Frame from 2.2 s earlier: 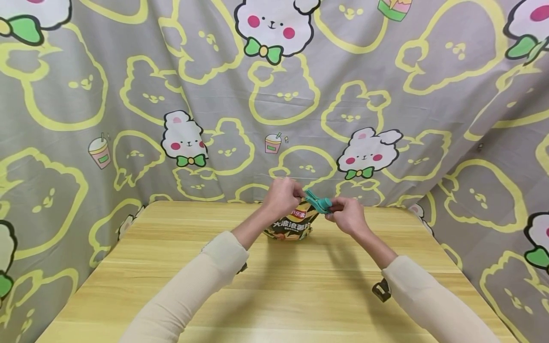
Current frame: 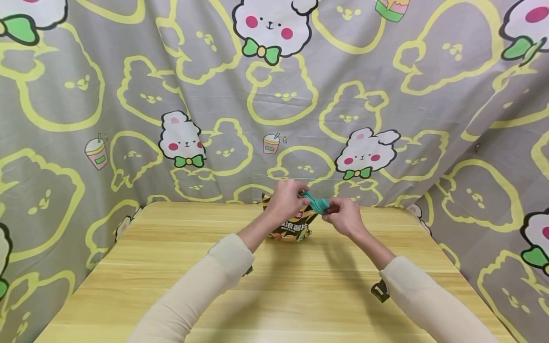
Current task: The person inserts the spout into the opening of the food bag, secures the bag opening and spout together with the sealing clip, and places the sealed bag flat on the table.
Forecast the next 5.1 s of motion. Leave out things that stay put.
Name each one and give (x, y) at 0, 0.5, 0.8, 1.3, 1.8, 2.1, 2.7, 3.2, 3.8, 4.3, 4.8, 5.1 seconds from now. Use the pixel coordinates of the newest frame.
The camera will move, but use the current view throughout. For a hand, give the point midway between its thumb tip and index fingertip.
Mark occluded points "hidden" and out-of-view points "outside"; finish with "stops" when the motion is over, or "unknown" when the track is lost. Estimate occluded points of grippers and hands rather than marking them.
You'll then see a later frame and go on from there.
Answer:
right hand: (325, 213) (324, 213) (324, 213) (323, 211) (324, 208) (325, 208) (323, 210) (322, 211) (318, 216) (312, 211) stops

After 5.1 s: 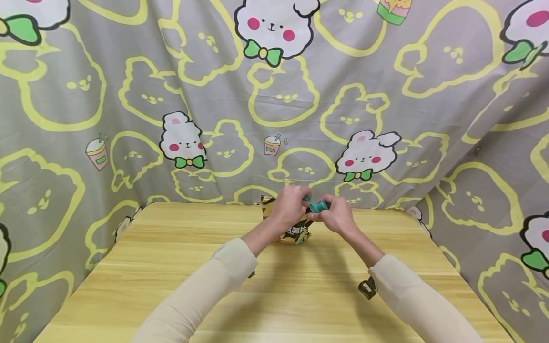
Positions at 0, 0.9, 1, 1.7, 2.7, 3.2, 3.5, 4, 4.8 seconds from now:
black and yellow chip bag: (294, 230) (294, 229) (295, 229) (291, 223) (289, 221) stops
left hand: (310, 203) (311, 203) (312, 204) (302, 202) (265, 194) (261, 214) (266, 224) (271, 222) (271, 217)
right hand: (313, 212) (314, 212) (315, 212) (316, 210) (327, 215) (328, 229) (317, 232) (308, 226) (307, 225)

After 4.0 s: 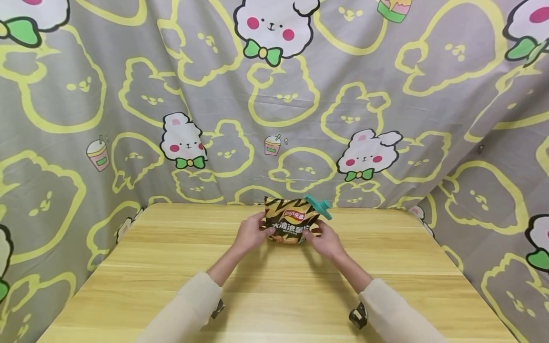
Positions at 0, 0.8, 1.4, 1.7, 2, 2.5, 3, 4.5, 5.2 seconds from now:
black and yellow chip bag: (289, 221) (290, 219) (290, 218) (290, 221) (290, 223) (292, 230) (292, 234) stops
teal sealing clip with spout: (320, 207) (319, 198) (318, 197) (317, 198) (317, 198) (316, 204) (315, 208) (311, 217) (311, 217)
left hand: (272, 222) (272, 218) (274, 216) (276, 218) (275, 221) (273, 222) (271, 223) (260, 228) (237, 220)
right hand: (309, 226) (308, 225) (308, 226) (310, 227) (312, 228) (313, 231) (314, 230) (319, 235) (347, 225)

